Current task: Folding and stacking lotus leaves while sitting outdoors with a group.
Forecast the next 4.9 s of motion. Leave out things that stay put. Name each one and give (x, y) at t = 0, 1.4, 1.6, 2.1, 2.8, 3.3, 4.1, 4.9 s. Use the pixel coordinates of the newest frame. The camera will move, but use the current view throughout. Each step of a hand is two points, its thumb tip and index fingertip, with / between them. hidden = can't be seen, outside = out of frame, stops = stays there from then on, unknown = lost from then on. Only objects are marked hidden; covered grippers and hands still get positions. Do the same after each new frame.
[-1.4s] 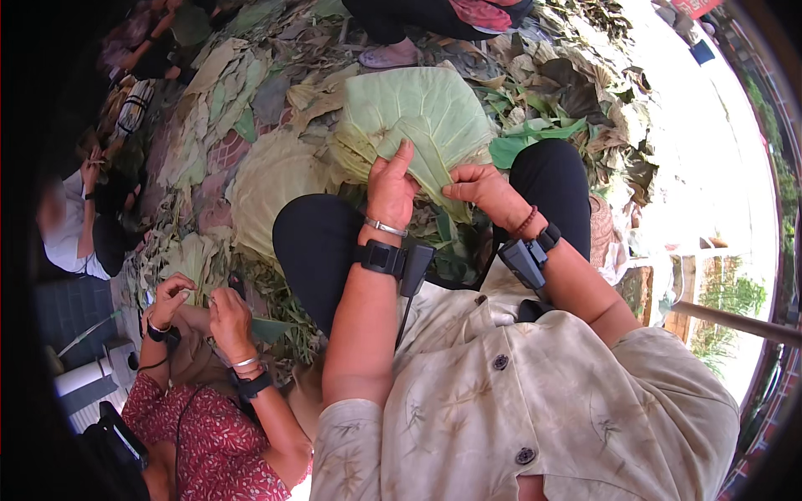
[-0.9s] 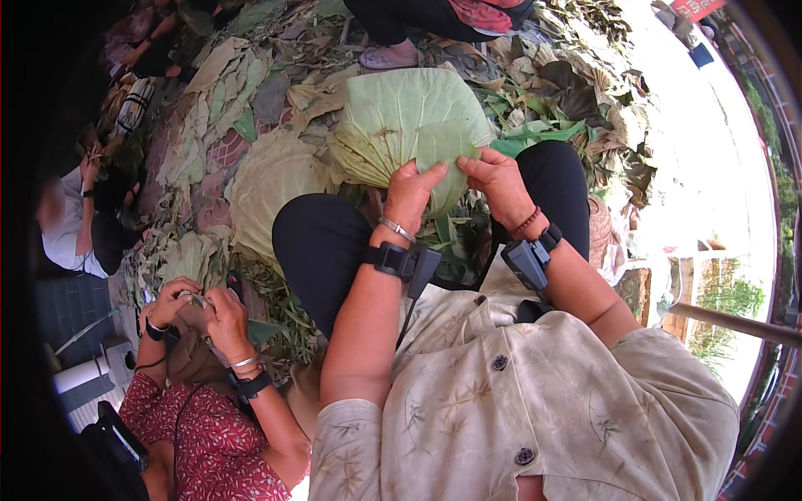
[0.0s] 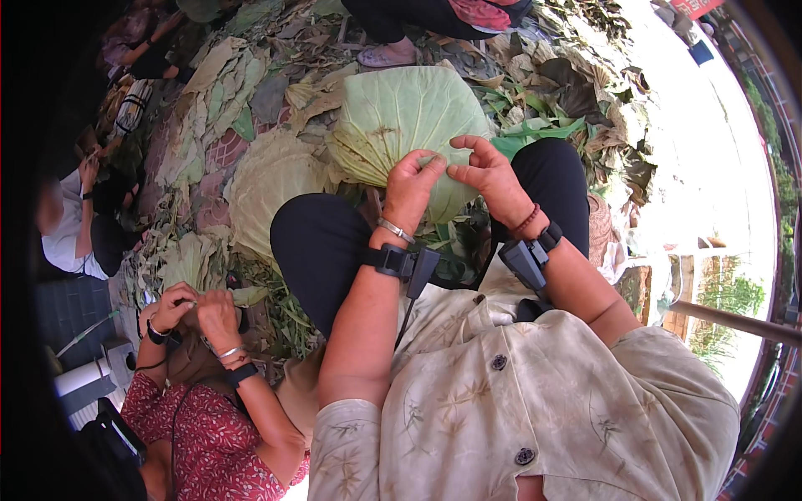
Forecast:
torn green lotus leaf piece: (449, 182) (449, 176) (444, 180) (446, 167) (444, 162) (447, 163) (457, 162) (454, 157)

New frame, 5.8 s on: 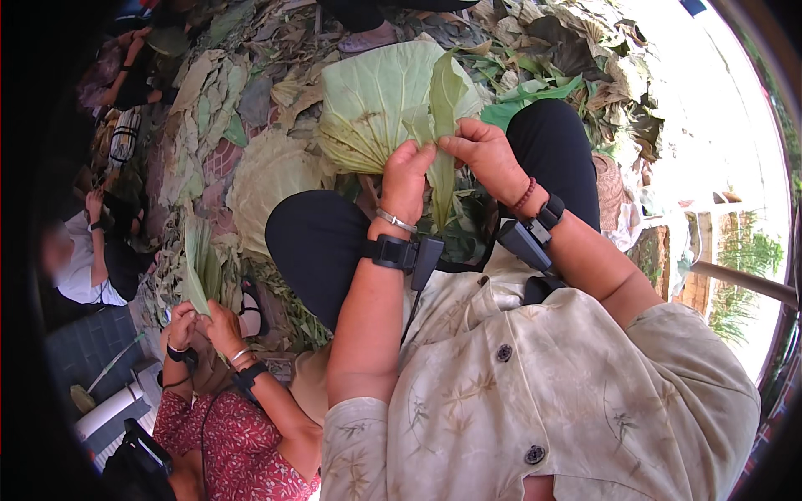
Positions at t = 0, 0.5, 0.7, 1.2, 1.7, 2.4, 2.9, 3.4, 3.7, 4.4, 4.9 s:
torn green lotus leaf piece: (441, 132) (438, 134) (438, 129) (437, 136) (437, 137) (432, 148) (441, 139) (448, 119) (452, 114) (446, 141) (425, 140)
left hand: (433, 143)/(439, 145) (436, 146)/(440, 150) (432, 143)/(436, 146) (431, 143)/(436, 147) (430, 144)/(436, 147) (420, 137)/(426, 142) (426, 139)/(435, 141) (389, 136)/(395, 141) (390, 138)/(396, 143) (448, 160)/(444, 166) (427, 142)/(427, 148)
right hand: (444, 142)/(442, 144) (443, 142)/(445, 145) (442, 142)/(443, 143) (442, 144)/(442, 146) (444, 144)/(445, 146) (441, 152)/(444, 154) (447, 137)/(450, 137) (443, 139)/(454, 144) (447, 142)/(452, 141) (450, 150)/(451, 154) (440, 164)/(441, 168)

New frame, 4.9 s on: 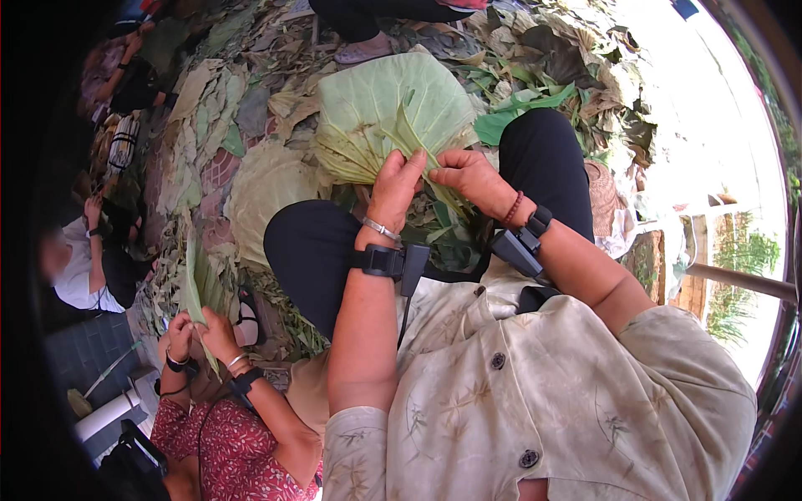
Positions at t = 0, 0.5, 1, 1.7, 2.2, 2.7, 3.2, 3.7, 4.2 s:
torn green lotus leaf piece: (420, 150) (419, 151) (436, 145) (434, 149) (455, 148) (455, 142) (442, 142) (438, 154) (443, 159)
left hand: (421, 153)/(421, 158) (427, 152)/(428, 150) (420, 153)/(432, 152) (429, 151)/(440, 154) (452, 166)/(464, 170) (458, 169)/(443, 151) (453, 166)/(430, 148) (434, 158)/(433, 147) (434, 156)/(435, 143)
right hand: (434, 174)/(435, 178) (439, 144)/(431, 146) (447, 143)/(445, 144) (441, 153)/(449, 151) (458, 138)/(453, 138) (459, 134)/(460, 141) (443, 150)/(450, 156) (444, 138)/(444, 130) (451, 136)/(448, 130)

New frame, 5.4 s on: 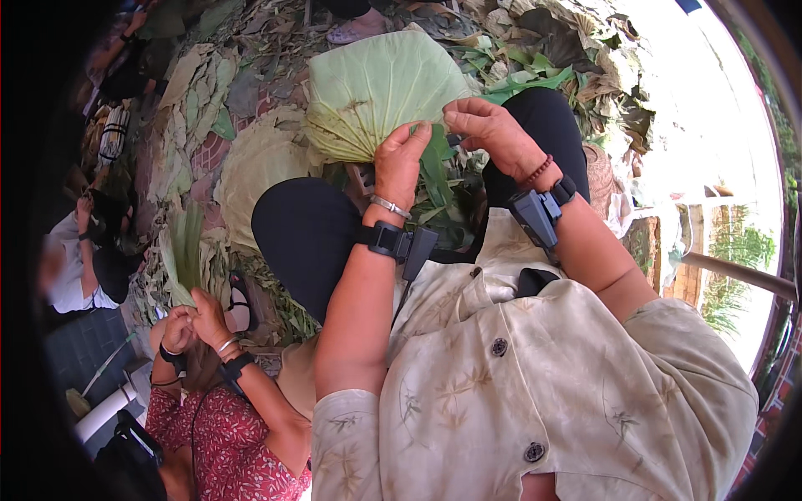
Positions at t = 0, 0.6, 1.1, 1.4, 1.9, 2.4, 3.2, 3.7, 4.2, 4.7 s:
torn green lotus leaf piece: (435, 157) (433, 134) (441, 141) (443, 143) (416, 160) (420, 149) (445, 144) (421, 159) (424, 162) (435, 126)
left hand: (424, 123)/(431, 127) (437, 134)/(442, 134) (449, 141)/(450, 150) (438, 138)/(439, 143) (410, 120)/(420, 128) (409, 117)/(423, 112) (450, 149)/(451, 157) (417, 123)/(427, 132) (417, 124)/(430, 119) (436, 129)/(443, 126)
right hand: (458, 108)/(454, 108) (445, 120)/(445, 113) (440, 132)/(441, 133) (439, 119)/(435, 126) (494, 81)/(478, 89) (420, 141)/(427, 145) (447, 138)/(445, 139) (454, 103)/(448, 105) (434, 136)/(428, 138) (438, 119)/(441, 127)

